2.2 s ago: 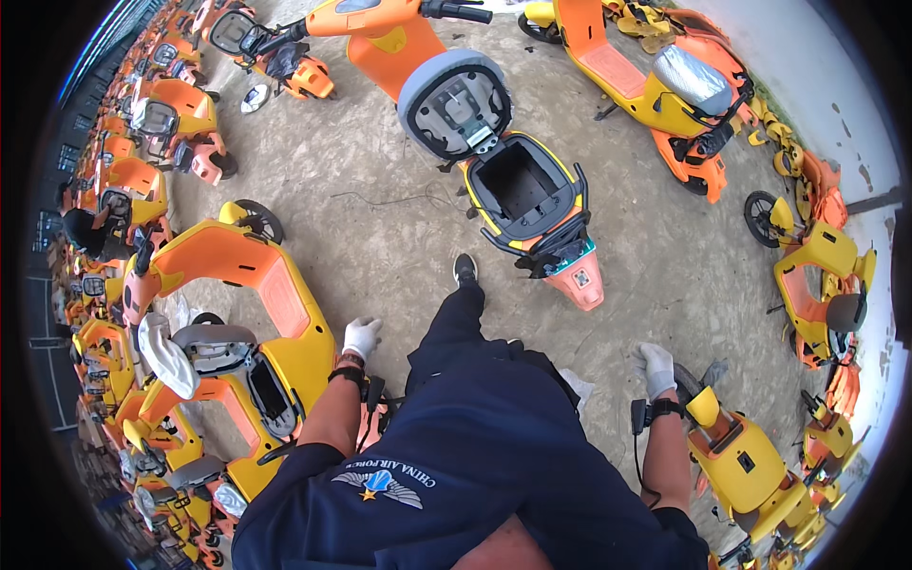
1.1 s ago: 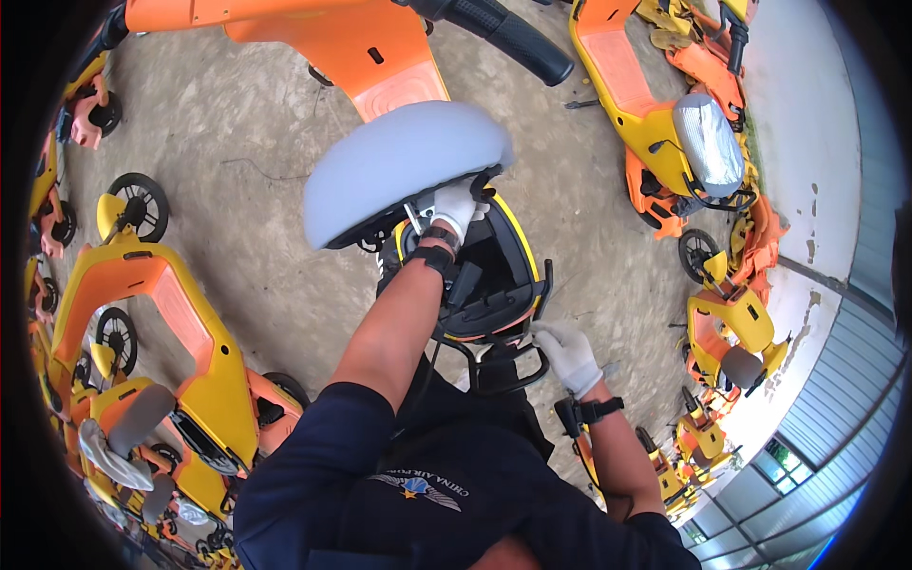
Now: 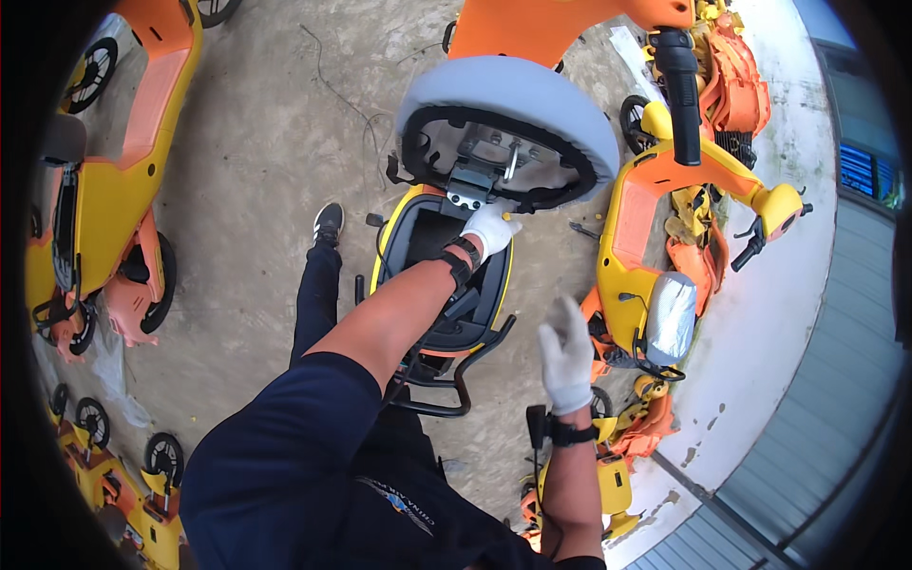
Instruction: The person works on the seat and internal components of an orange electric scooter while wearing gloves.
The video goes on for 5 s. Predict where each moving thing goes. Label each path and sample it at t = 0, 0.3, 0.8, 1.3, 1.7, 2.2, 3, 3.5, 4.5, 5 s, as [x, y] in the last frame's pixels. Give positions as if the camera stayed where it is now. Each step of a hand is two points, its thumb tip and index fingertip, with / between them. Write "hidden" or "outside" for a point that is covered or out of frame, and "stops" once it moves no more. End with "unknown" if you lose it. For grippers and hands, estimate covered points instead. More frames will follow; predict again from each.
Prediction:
grey scooter seat: [507, 128] [509, 129] [487, 126] [477, 126] [482, 128] [486, 128] [479, 121] [483, 125] [495, 120] [483, 121]
left hand: [521, 224]/[513, 206] [520, 244]/[520, 227] [510, 197]/[504, 209] [488, 200]/[490, 205] [487, 203]/[489, 200] [492, 200]/[498, 200] [488, 200]/[485, 193] [470, 211]/[468, 211] [510, 205]/[511, 218] [512, 223]/[514, 238]
right hand: [544, 329]/[566, 302] [570, 194]/[593, 163] [550, 186]/[568, 174] [540, 186]/[554, 175] [542, 185]/[558, 176] [546, 183]/[561, 177] [540, 182]/[552, 171] [541, 185]/[553, 175] [561, 182]/[574, 174] [552, 181]/[563, 172]

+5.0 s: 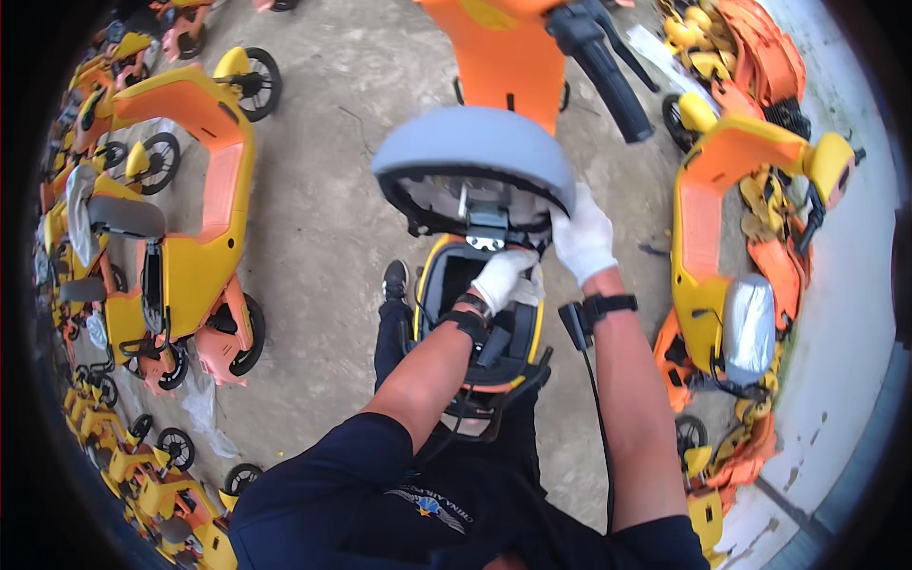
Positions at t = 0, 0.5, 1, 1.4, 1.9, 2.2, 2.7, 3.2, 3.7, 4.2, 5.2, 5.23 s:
grey scooter seat: [473, 167] [483, 182] [481, 176] [483, 175] [481, 178] [484, 176] [485, 174] [486, 177] [490, 178] [484, 168] stops
left hand: [539, 257]/[544, 271] [551, 260]/[546, 275] [551, 252]/[546, 263] [548, 276]/[547, 287] [550, 262]/[545, 276] [551, 286]/[546, 296] [542, 287]/[535, 296] [542, 318]/[540, 306] [533, 329]/[534, 324] [509, 297]/[516, 281] [434, 236]/[426, 224] [438, 238]/[433, 231]
right hand: [560, 208]/[572, 196] [573, 209]/[586, 198] [570, 206]/[585, 197] [572, 207]/[587, 197] [570, 206]/[584, 196] [572, 206]/[587, 197] [570, 207]/[582, 192] [569, 207]/[582, 191] [572, 203]/[586, 193] [559, 275]/[559, 250] [508, 284]/[517, 282] [507, 282]/[516, 281]

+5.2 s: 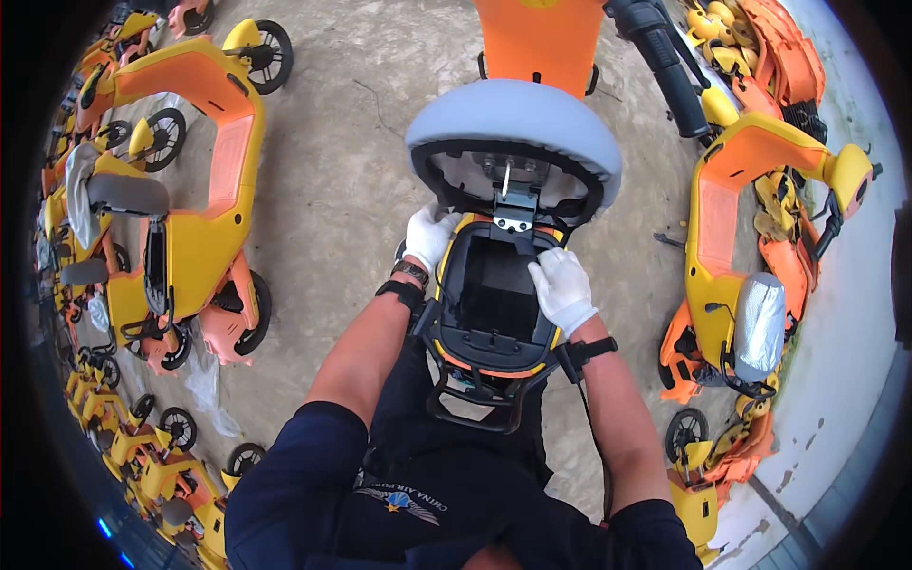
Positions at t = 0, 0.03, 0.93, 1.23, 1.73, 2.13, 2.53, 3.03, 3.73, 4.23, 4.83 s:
left hand: [461, 216]/[451, 203] [464, 217]/[459, 210] [538, 263]/[538, 262] [539, 266]/[542, 265] [493, 240]/[505, 219] [497, 237]/[505, 218] [501, 237]/[505, 232] [502, 249]/[502, 242] [509, 251]/[514, 238] [501, 229]/[498, 229] [491, 225]/[488, 232]
right hand: [537, 268]/[546, 266] [536, 266]/[544, 265] [503, 232]/[511, 232] [505, 244]/[514, 244] [510, 245]/[515, 244] [522, 242]/[513, 230] [539, 252]/[527, 242] [530, 236]/[533, 238] [523, 235]/[531, 238] [538, 242]/[533, 229] [503, 233]/[491, 231]

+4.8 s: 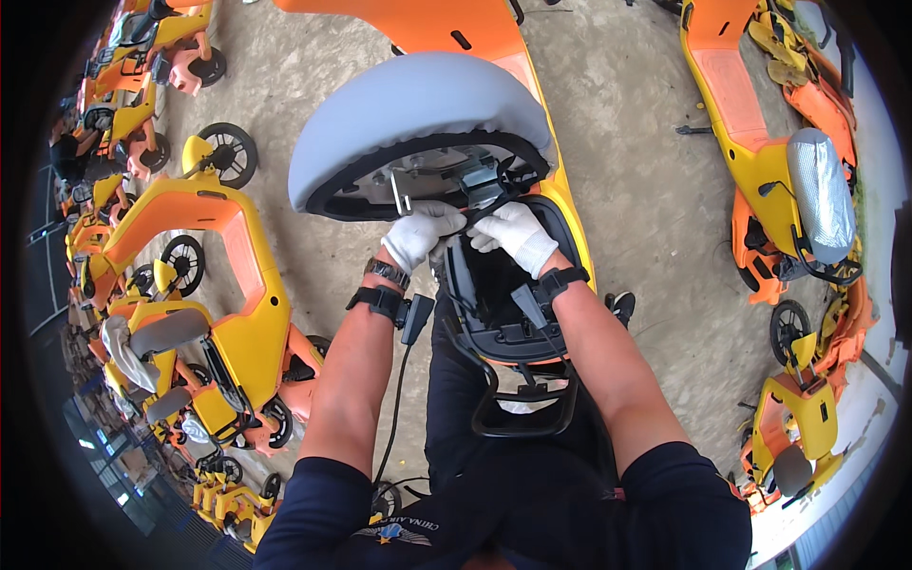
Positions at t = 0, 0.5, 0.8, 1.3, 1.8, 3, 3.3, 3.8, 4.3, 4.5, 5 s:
black seat cover tie strap: [469, 219] [495, 199] [468, 218] [436, 225] [445, 217] [410, 272] [463, 193] [463, 196] [457, 191] [462, 196] [466, 197]
left hand: [462, 220]/[465, 228] [422, 218]/[426, 208] [410, 244]/[413, 232] [387, 233]/[385, 233] [368, 237]/[367, 236] [372, 314]/[380, 307] [385, 275]/[392, 261] [484, 201]/[493, 202] [490, 184]/[492, 183] [498, 187]/[492, 177] [501, 206]/[507, 199]
right hand: [481, 221]/[471, 223] [582, 191]/[578, 195] [592, 184]/[583, 191] [501, 246]/[511, 239] [554, 202]/[555, 192] [446, 245]/[460, 227] [464, 216]/[478, 209] [482, 184]/[501, 205] [489, 213]/[505, 216] [498, 225]/[511, 217] [484, 207]/[492, 213]

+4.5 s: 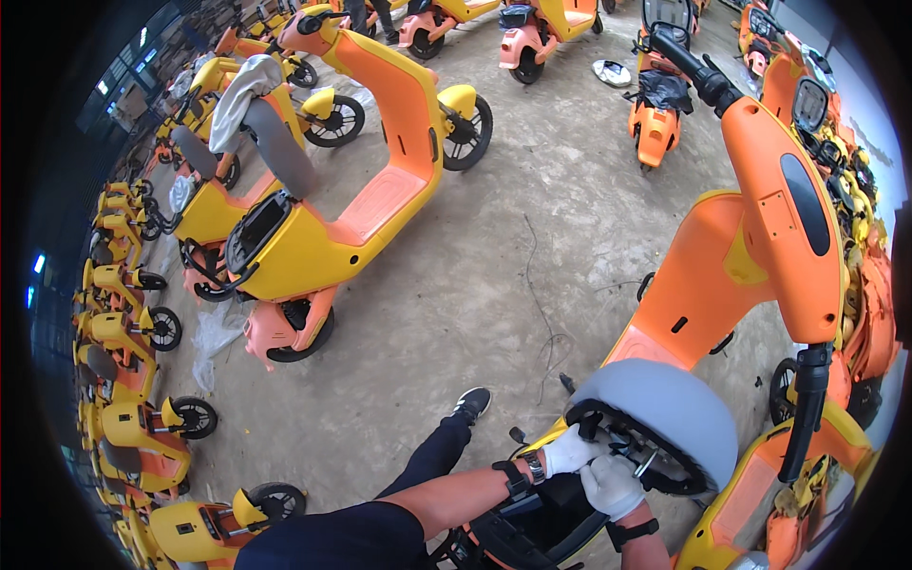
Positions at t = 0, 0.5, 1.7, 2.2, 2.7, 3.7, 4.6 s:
left hand: [610, 446]/[614, 437] [591, 452]/[597, 451] [592, 442]/[590, 444] [596, 441]/[593, 443] [592, 443]/[584, 445] [589, 439]/[585, 441] [587, 436]/[581, 436]
right hand: [588, 469]/[598, 472] [600, 455]/[596, 461] [596, 456]/[598, 434] [603, 443]/[606, 441] [590, 463]/[593, 467] [593, 446]/[596, 441] [596, 440]/[598, 441]

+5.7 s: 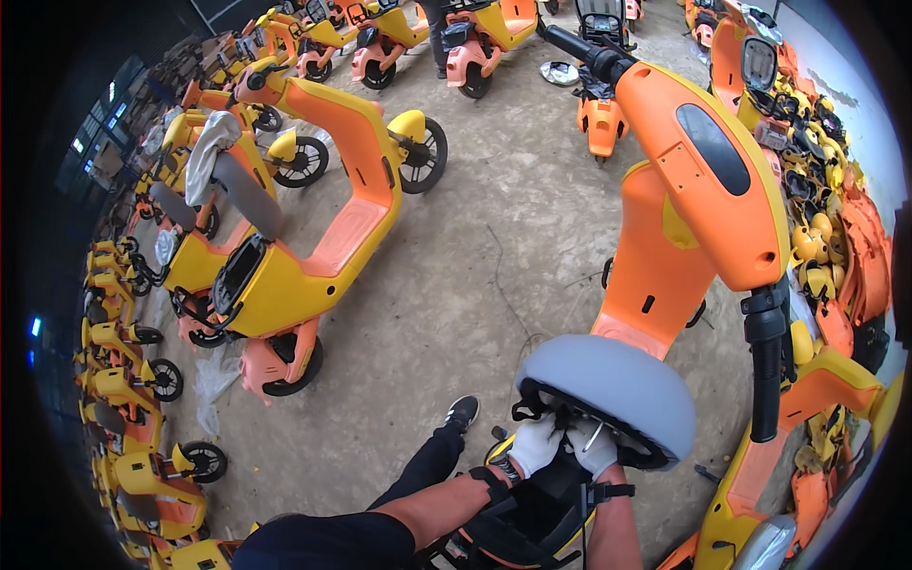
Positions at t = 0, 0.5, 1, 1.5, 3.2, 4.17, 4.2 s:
black seat cover tie strap: [550, 410] [547, 409] [548, 411] [525, 408] [541, 416] stops

